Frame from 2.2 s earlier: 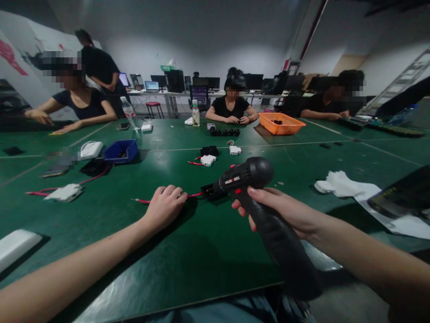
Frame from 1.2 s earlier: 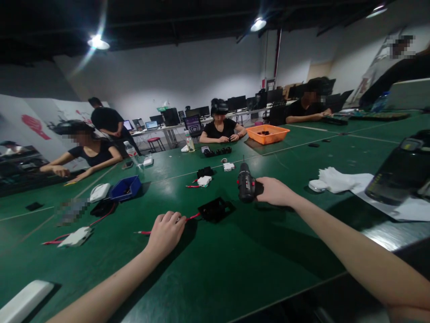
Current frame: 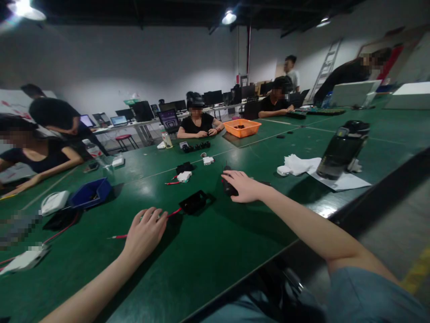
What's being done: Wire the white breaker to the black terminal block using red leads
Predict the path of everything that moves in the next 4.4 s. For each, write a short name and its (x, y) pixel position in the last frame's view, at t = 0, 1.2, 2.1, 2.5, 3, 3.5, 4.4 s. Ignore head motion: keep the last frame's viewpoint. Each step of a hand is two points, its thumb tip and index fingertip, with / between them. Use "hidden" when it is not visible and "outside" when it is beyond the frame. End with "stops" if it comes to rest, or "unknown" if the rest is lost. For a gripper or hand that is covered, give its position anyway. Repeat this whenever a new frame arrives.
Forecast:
black cordless drill: (230, 187) (244, 179) stops
black terminal block wired to a white breaker: (193, 203) (191, 202) (191, 201) (180, 196) (141, 193) (130, 197) (132, 191)
left hand: (165, 220)/(168, 214) (180, 213)/(184, 202) (183, 213)/(183, 202) (172, 208)/(174, 201) (139, 199)/(132, 200) (126, 202)/(120, 204) (131, 203)/(130, 191)
right hand: (232, 197)/(222, 176) (218, 199)/(211, 190) (218, 199)/(212, 191) (219, 199)/(212, 191) (219, 199)/(212, 191) (219, 196)/(214, 187) (177, 184)/(176, 181)

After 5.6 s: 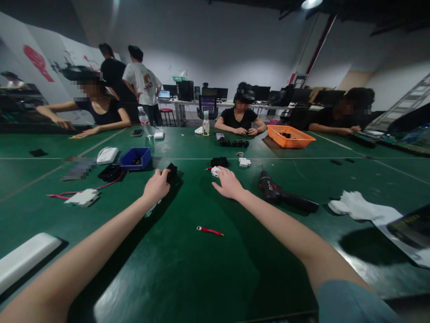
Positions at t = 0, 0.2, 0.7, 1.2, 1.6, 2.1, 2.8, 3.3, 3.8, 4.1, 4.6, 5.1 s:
white breaker with orange switch: (216, 171) (217, 173) (217, 212) stops
short red lead: (208, 169) (208, 169) (208, 169) (212, 170) (224, 190) (238, 211) stops
black terminal block: (220, 162) (220, 162) (220, 162) (220, 162) (220, 162) (218, 163) (229, 189) (237, 192) stops
right hand: (213, 184)/(215, 174) (214, 185)/(216, 177) (210, 199)/(208, 195) (214, 172)/(213, 170) (223, 191)/(224, 191) (223, 170)/(219, 159) (233, 192)/(229, 183) (243, 199)/(239, 191) stops

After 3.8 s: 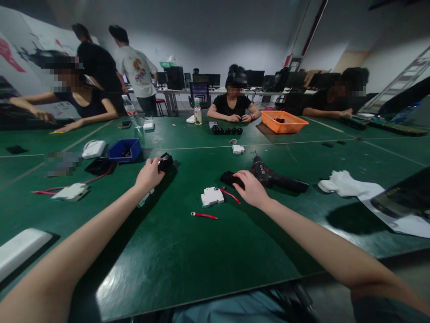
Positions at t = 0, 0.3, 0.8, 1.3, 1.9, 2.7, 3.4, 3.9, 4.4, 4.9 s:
black terminal block wired to a white breaker: (165, 162) (167, 162) (166, 163) (166, 164) (169, 168) (167, 177) (160, 178) (152, 180) (156, 178) (195, 160)
left hand: (162, 171)/(162, 159) (163, 171)/(163, 158) (163, 168)/(159, 160) (158, 172)/(159, 157) (160, 169)/(164, 159) (166, 165)/(163, 169) (159, 172)/(157, 170) (150, 203)/(152, 190) (149, 185)/(149, 171) (194, 163)/(192, 154)

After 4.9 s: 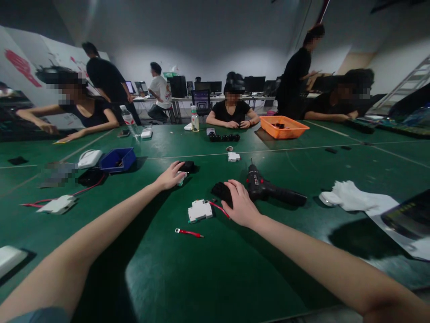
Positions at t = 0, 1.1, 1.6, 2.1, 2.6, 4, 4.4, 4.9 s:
black terminal block wired to a white breaker: (186, 170) (212, 158) stops
white breaker with orange switch: (200, 211) (200, 211) (200, 211) (203, 214) (204, 219) (213, 207) (213, 208) (212, 211)
short red lead: (189, 233) (189, 233) (189, 233) (193, 231) (191, 235) (190, 215) (191, 214) (191, 218)
left hand: (185, 172)/(184, 163) (182, 212)/(188, 200) (187, 235)/(198, 213) (185, 232)/(201, 219) (183, 232)/(197, 219) (181, 217)/(183, 217) (179, 217)/(182, 217) (180, 222)/(183, 222)
right hand: (225, 200)/(224, 183) (223, 203)/(222, 188) (219, 209)/(215, 199) (221, 210)/(211, 202) (214, 217)/(210, 204) (217, 213)/(215, 204) (217, 213)/(214, 205) (218, 216)/(213, 209)

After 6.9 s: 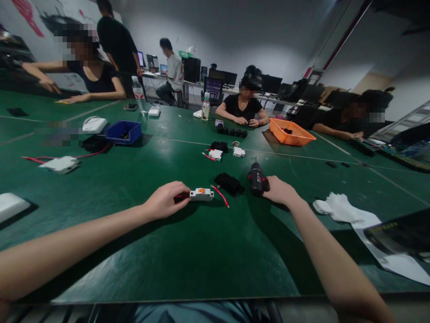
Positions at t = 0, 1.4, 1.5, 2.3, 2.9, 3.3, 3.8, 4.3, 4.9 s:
black cordless drill: (259, 183) (249, 221) (249, 221) (250, 219) (250, 220) (271, 196) (268, 184) (266, 185) (280, 194)
white breaker with orange switch: (202, 194) (193, 185) (194, 185) (194, 187) (195, 187) (194, 185) (194, 185) (195, 185) (196, 192)
short red lead: (183, 196) hidden hidden hidden hidden (178, 187) (178, 187) (179, 187) (179, 191)
left hand: (189, 198)/(191, 195) (181, 188)/(182, 184) (182, 188)/(183, 184) (182, 189)/(183, 185) (182, 190)/(184, 185) (183, 190)/(184, 187) (184, 190)/(183, 187) (185, 189)/(186, 186) (185, 195)/(187, 192)
right hand: (259, 190)/(265, 185) (237, 228)/(228, 232) (238, 228)/(228, 232) (236, 224)/(231, 233) (237, 222)/(228, 231) (260, 202)/(246, 195) (269, 191)/(270, 170) (268, 192)/(269, 176) (228, 205)/(233, 207)

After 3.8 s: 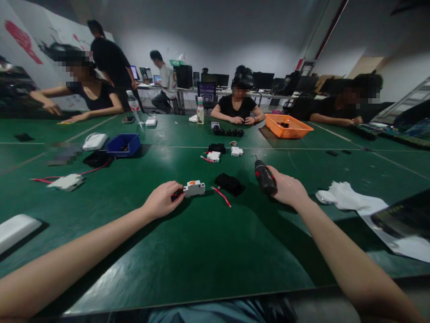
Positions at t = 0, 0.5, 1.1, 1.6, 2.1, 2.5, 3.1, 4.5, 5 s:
black cordless drill: (267, 180) (266, 182) (278, 188) (278, 188) (278, 188) (278, 188) (278, 188) (265, 182) (268, 173)
white breaker with orange switch: (194, 188) (194, 189) (196, 195) (197, 195) (197, 199) (198, 201) (199, 204) (197, 201) (190, 194)
short red lead: (223, 196) (223, 196) (224, 196) (222, 212) (224, 210) (225, 205) (221, 207) stops
left hand: (184, 195)/(184, 192) (186, 194)/(186, 190) (186, 200)/(188, 196) (185, 200)/(188, 196) (185, 203)/(189, 199) (186, 205)/(189, 201) (187, 207)/(191, 204) (188, 206)/(199, 197) (186, 198)/(189, 188)
right hand: (269, 187)/(267, 166) (268, 189)/(267, 172) (229, 205)/(234, 206) (229, 210)/(223, 205) (233, 212)/(232, 211) (232, 207)/(228, 205) (228, 208)/(226, 209) (265, 191)/(271, 184) (263, 184)/(269, 178)

